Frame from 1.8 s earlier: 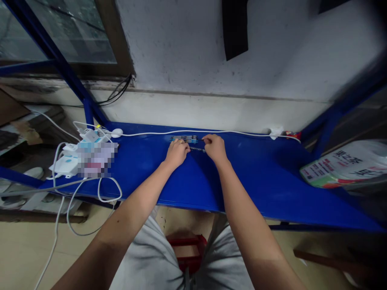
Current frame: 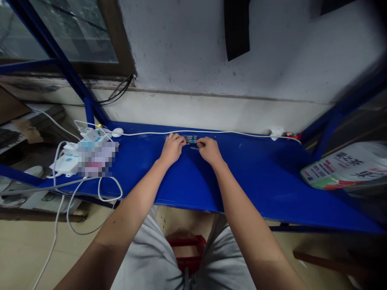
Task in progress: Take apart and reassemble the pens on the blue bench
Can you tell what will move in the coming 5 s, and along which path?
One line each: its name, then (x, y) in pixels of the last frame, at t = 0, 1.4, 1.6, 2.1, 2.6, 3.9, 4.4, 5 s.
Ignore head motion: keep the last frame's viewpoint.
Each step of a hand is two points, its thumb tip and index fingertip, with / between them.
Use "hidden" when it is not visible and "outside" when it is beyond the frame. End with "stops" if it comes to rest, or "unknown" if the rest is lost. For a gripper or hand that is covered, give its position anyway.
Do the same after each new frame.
clear pen barrel with dark grip: (191, 143) (189, 142) (189, 142) (189, 144) (178, 142) (180, 135) stops
thin pen refill: (195, 148) (195, 148) (195, 148) (195, 148) (195, 149) (185, 145) stops
left hand: (183, 141)/(186, 144) (177, 144)/(182, 144) (176, 143)/(181, 143) (183, 145)/(188, 144) (174, 145)/(177, 146) (183, 137)/(181, 132) stops
right hand: (200, 144)/(194, 143) (201, 143)/(195, 142) (201, 143)/(195, 142) (195, 145)/(191, 144) (197, 150)/(195, 149) (182, 147)/(184, 147) stops

